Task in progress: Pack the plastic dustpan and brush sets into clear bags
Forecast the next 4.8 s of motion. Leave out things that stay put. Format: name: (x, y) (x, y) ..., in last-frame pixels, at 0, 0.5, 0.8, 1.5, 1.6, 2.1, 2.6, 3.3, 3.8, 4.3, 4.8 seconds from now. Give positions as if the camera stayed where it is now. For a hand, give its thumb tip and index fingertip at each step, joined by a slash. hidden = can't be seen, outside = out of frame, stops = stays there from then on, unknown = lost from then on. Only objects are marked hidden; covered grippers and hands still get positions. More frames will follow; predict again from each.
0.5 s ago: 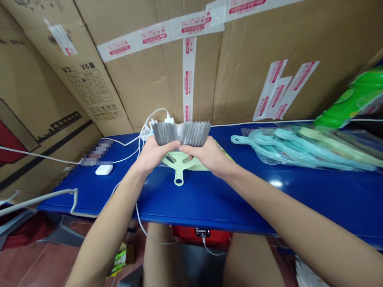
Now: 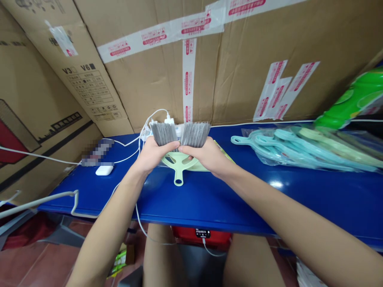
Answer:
light green hand brush with grey bristles: (180, 148) (180, 148) (180, 146) (179, 144) (180, 143) (178, 139) (179, 136) (182, 130) (184, 128) (186, 127) (187, 127)
left hand: (183, 143)/(178, 138) (183, 142)/(176, 139) (182, 141)/(177, 134) (177, 138)/(174, 132) (176, 138)/(172, 134) (172, 134)/(165, 138) (167, 132)/(153, 142) (163, 129)/(154, 133) (155, 126)/(149, 131) (152, 126)/(147, 130) (151, 125)/(145, 129)
right hand: (175, 148)/(175, 145) (176, 149)/(174, 144) (177, 146)/(176, 144) (176, 142)/(183, 145) (176, 142)/(183, 144) (179, 137)/(186, 140) (184, 132)/(189, 135) (191, 125)/(203, 130) (192, 123)/(197, 124) (194, 122)/(202, 127) (194, 121)/(201, 126)

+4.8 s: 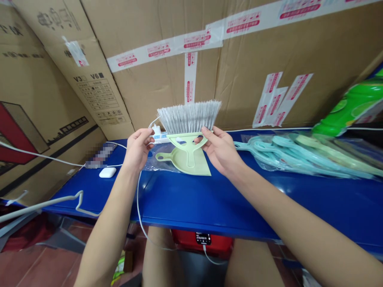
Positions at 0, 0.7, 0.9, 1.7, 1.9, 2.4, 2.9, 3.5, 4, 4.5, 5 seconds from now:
light green hand brush with grey bristles: (189, 132) (189, 132) (189, 132) (179, 145) (179, 148) (180, 152) (181, 152) (181, 147) (182, 145) stops
left hand: (155, 130)/(149, 134) (150, 128)/(145, 133) (148, 126)/(142, 131) (180, 142)/(170, 146) (181, 145)/(169, 149) (184, 149)/(180, 144) (183, 148)/(180, 142) (179, 143)/(174, 143) (175, 139)/(170, 142) (171, 136)/(158, 145) (167, 134)/(158, 141)
right hand: (196, 127)/(202, 132) (196, 127)/(202, 132) (196, 127)/(201, 132) (180, 152)/(183, 147) (177, 153)/(177, 145) (175, 155)/(176, 146) (175, 154)/(178, 146) (178, 146)/(185, 146) (181, 142)/(185, 143) (184, 138)/(191, 138) (187, 136)/(190, 137)

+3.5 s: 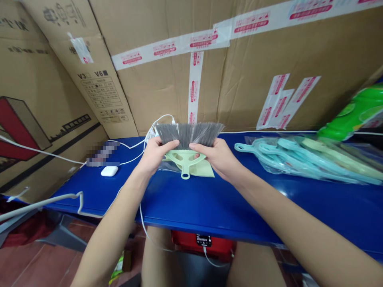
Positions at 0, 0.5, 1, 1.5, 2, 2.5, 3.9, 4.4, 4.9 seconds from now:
light green hand brush with grey bristles: (186, 147) (186, 145) (186, 143) (187, 142) (192, 140) (194, 139) stops
left hand: (184, 143)/(179, 143) (180, 139)/(174, 141) (176, 136)/(162, 145) (172, 134)/(162, 141) (169, 133)/(160, 136) (160, 129)/(155, 134) (157, 127)/(150, 133) stops
right hand: (184, 147)/(190, 147) (187, 142)/(189, 143) (190, 138)/(195, 138) (192, 136)/(194, 137) (195, 132)/(196, 132) (198, 131)/(198, 130) stops

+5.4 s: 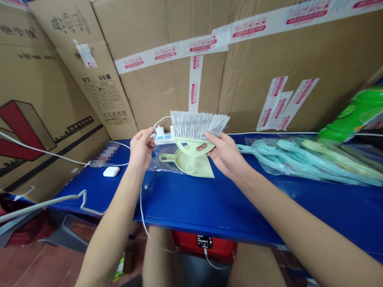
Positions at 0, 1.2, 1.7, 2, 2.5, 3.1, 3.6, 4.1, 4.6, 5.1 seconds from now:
light green hand brush with grey bristles: (196, 139) (190, 139) (184, 133) (179, 130) (176, 129) (177, 129) (192, 141) (192, 150) (188, 153) (187, 153)
left hand: (155, 127)/(150, 133) (183, 138)/(178, 143) (175, 133)/(173, 140) (169, 131)/(169, 137) (167, 129)/(166, 135) (168, 130)/(167, 136) (185, 140)/(178, 147) (186, 147)/(180, 147) (191, 149)/(186, 137) (190, 149)/(185, 143)
right hand: (199, 131)/(201, 131) (196, 133)/(199, 133) (205, 127)/(207, 130) (208, 125)/(210, 130) (211, 123)/(213, 129) (215, 121)/(215, 129) (202, 130)/(200, 133) (188, 145)/(191, 134) (181, 150)/(184, 144) (181, 150)/(184, 146)

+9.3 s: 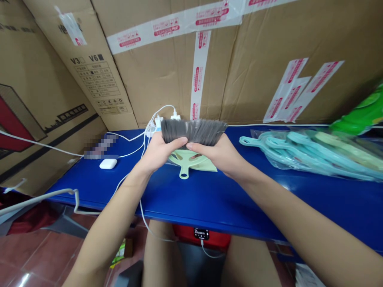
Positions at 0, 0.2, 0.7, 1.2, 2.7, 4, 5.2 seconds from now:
light green hand brush with grey bristles: (189, 144) (188, 145) (189, 144) (189, 145) (188, 146) (189, 138) (193, 136)
left hand: (193, 138)/(188, 134) (194, 140)/(187, 134) (194, 141)/(188, 135) (193, 140)/(185, 136) (194, 139)/(187, 134) (190, 137)/(182, 134) (172, 139)/(172, 138)
right hand: (180, 149)/(184, 142) (179, 149)/(184, 142) (179, 147)/(183, 142) (180, 148)/(182, 142) (181, 147)/(182, 141) (191, 132)/(194, 128) (205, 118)/(197, 129)

